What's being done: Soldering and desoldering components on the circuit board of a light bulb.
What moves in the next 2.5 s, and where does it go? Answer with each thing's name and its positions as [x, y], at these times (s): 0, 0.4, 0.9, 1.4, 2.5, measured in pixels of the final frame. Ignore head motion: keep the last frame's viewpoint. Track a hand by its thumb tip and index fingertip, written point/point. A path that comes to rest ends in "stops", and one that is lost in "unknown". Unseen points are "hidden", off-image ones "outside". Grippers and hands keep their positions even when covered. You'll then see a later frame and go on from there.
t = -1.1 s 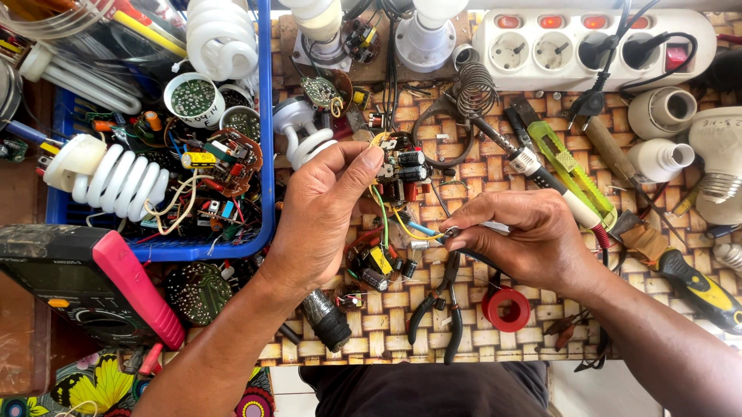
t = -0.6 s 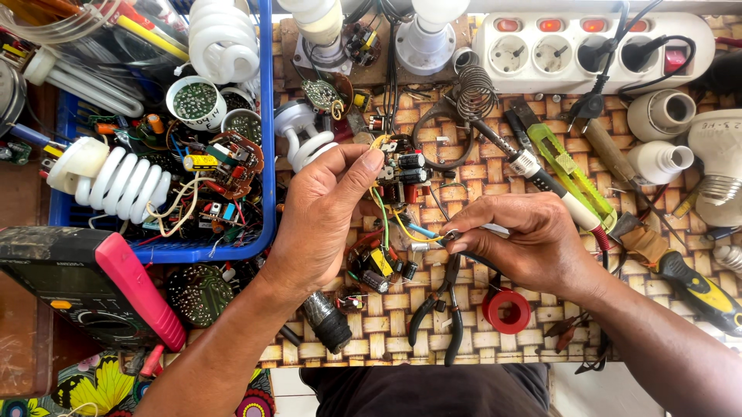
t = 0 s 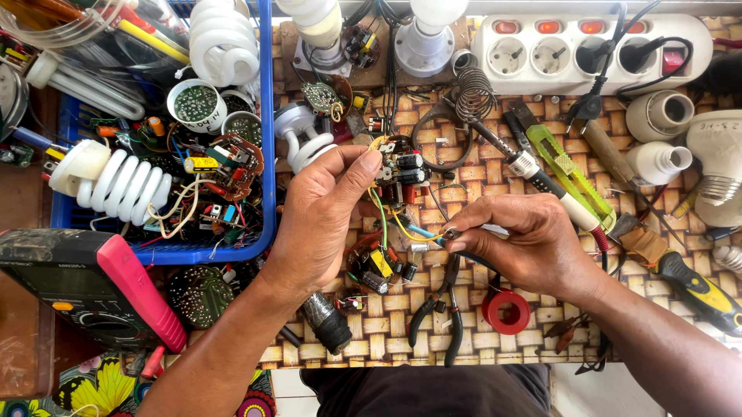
right hand: [449, 243]/[450, 237] [450, 239]/[453, 235] [449, 237]/[452, 237] [450, 240]/[452, 236] [462, 232]/[462, 193]

